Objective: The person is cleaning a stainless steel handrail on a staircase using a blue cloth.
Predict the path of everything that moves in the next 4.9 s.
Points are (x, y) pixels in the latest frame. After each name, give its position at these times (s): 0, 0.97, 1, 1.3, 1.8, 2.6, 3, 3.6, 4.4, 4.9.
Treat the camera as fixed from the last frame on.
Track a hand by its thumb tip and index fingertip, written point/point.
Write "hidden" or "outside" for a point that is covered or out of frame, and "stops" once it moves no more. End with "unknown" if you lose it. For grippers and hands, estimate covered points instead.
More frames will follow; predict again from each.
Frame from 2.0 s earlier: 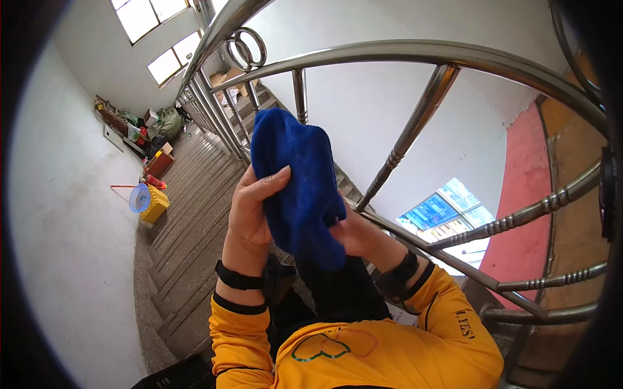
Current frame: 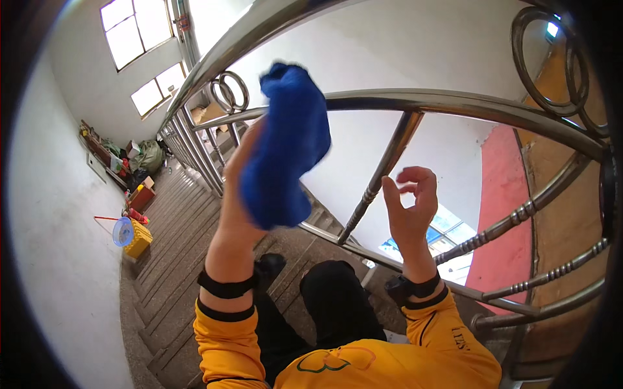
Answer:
blue cloth: (285, 146) (393, 114) (393, 113) (380, 107) (331, 102) (284, 108) (283, 110) (275, 136) (288, 142) (289, 146)
left hand: (302, 162)/(288, 111) (371, 128)/(390, 98) (372, 127)/(389, 96) (369, 108)/(367, 87) (334, 107)/(327, 86) (288, 113)/(283, 95) (292, 116)/(287, 96) (293, 146)/(261, 128) (287, 121)/(275, 119) (290, 125)/(282, 121)
right hand: (379, 184)/(397, 169) (366, 158)/(376, 162) (367, 157)/(377, 161) (365, 158)/(376, 165) (366, 159)/(375, 164) (365, 156)/(375, 164) (368, 156)/(376, 164) (364, 154)/(373, 163) (368, 162)/(375, 165) (370, 160)/(379, 164)

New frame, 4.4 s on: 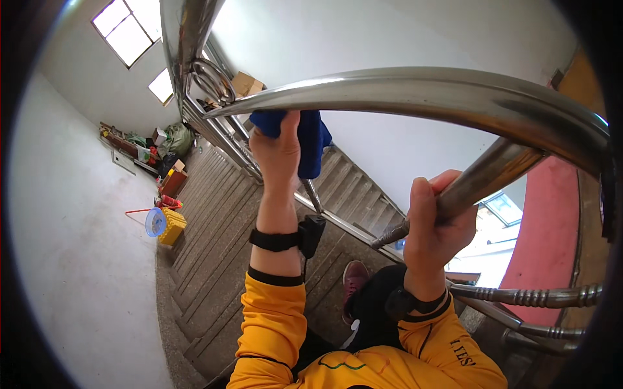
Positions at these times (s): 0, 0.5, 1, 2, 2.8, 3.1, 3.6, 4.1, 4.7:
blue cloth: (304, 136) (306, 142) (308, 151) (313, 161) (317, 162) (314, 155) (318, 168) (315, 181) (321, 190)
left hand: (297, 109)/(284, 105) (303, 113)/(293, 108) (309, 128)/(305, 127) (312, 137)/(308, 141) (325, 146)/(320, 146) (315, 141)/(307, 144) (318, 152)/(315, 151) (319, 165)/(317, 160) (326, 185)/(320, 181)
right hand: (419, 183)/(430, 189) (423, 182)/(436, 189) (423, 183)/(437, 188) (423, 173)/(436, 178) (433, 171)/(447, 172) (427, 182)/(445, 176) (405, 193)/(411, 201) (407, 193)/(412, 206) (409, 193)/(416, 206)

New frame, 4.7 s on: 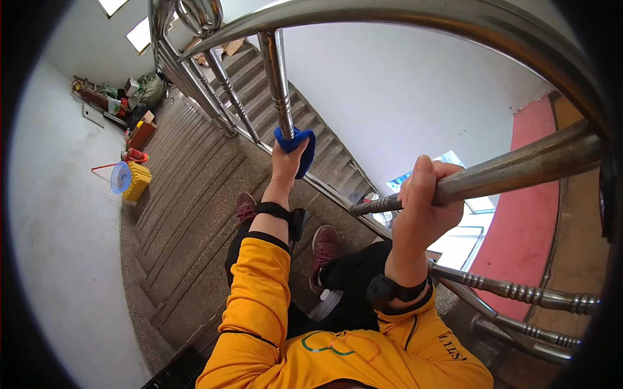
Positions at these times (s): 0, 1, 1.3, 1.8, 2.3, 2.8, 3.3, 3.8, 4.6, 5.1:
blue cloth: (300, 146) (298, 152) (299, 150) (293, 123) (286, 105) (288, 112) (286, 79) (279, 117) (463, 165) (408, 173)
left hand: (307, 142)/(299, 137) (304, 144)/(297, 141) (304, 142)/(295, 137) (304, 115)/(294, 110) (297, 95)/(275, 90) (294, 106)/(286, 95) (286, 62)/(268, 59) (283, 107)/(268, 106) (480, 208)/(474, 158) (424, 194)/(421, 157)
right hand: (422, 162)/(426, 178) (418, 166)/(425, 181) (417, 165)/(423, 180) (413, 161)/(415, 178) (407, 164)/(414, 181) (408, 161)/(415, 180) (406, 160)/(414, 177) (405, 160)/(413, 178) (411, 172)/(410, 150) (399, 166)/(412, 160)

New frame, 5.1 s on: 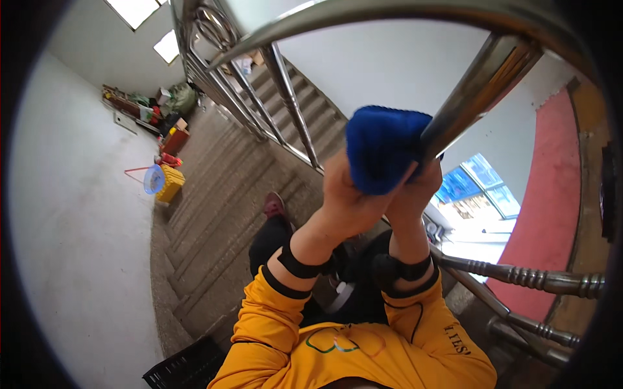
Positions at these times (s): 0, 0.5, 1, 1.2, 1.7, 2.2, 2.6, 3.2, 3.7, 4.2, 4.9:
blue cloth: (384, 146) (369, 184) (346, 183) (341, 192) (326, 176) (340, 176) (335, 173) (335, 181) (344, 186) (355, 191) (370, 211)
left hand: (403, 165)/(393, 130) (366, 181)/(372, 184) (361, 194)/(352, 182) (341, 183)/(347, 182) (310, 165)/(324, 161) (316, 170)/(331, 163) (313, 168)/(331, 160) (328, 167)/(334, 170) (342, 174)/(343, 177) (355, 181)/(355, 184) (370, 190)/(372, 199)
right hand: (389, 148)/(403, 142) (395, 146)/(406, 156) (403, 146)/(415, 156) (404, 147)/(416, 155) (413, 151)/(422, 164) (414, 153)/(426, 160) (417, 148)/(421, 159) (411, 146)/(417, 161) (410, 147)/(418, 158) (408, 145)/(415, 159) (401, 144)/(413, 154)

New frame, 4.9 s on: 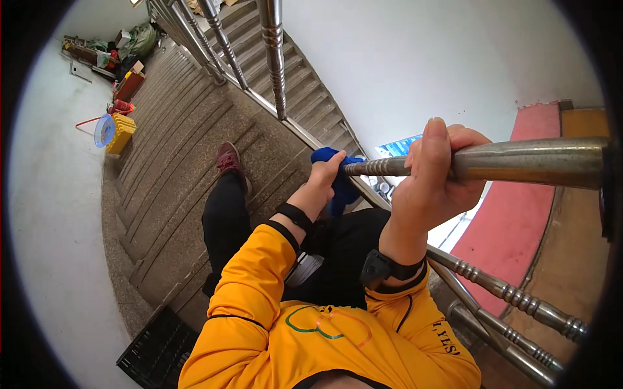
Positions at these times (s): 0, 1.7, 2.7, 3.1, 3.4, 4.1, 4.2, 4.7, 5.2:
blue cloth: (339, 175) (357, 155) (477, 131) (552, 152) (524, 145) (585, 152) (584, 154) (558, 134) (528, 124)
left hand: (342, 151)/(342, 161) (360, 137)/(378, 139) (469, 177)/(480, 107) (570, 199)/(569, 126) (543, 205)/(547, 134) (604, 208)/(592, 147) (600, 213)/(593, 150) (583, 182)/(578, 137) (553, 188)/(552, 114)
right hand: (433, 123)/(446, 142) (416, 120)/(428, 139) (481, 174)/(480, 114) (449, 132)/(458, 103) (431, 145)/(432, 117) (425, 133)/(412, 106) (412, 125)/(406, 103) (403, 123)/(399, 102) (404, 129)/(402, 104)

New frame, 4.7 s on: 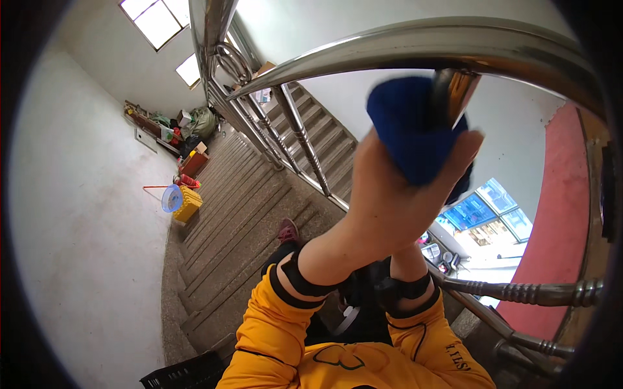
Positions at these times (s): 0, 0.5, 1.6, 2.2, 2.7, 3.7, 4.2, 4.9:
blue cloth: (417, 134) (411, 141) (426, 61) (434, 43) (396, 41) (300, 63) (282, 81) (282, 94)
left hand: (472, 147)/(447, 121) (462, 169)/(436, 121) (428, 111)/(414, 26) (433, 97)/(427, 34) (392, 70)/(380, 22) (327, 75)/(311, 52) (301, 85)/(291, 60) (283, 90)/(270, 66)
right hand: (401, 179)/(399, 164) (401, 182)/(399, 165) (420, 178)/(386, 183) (431, 179)/(381, 180) stops

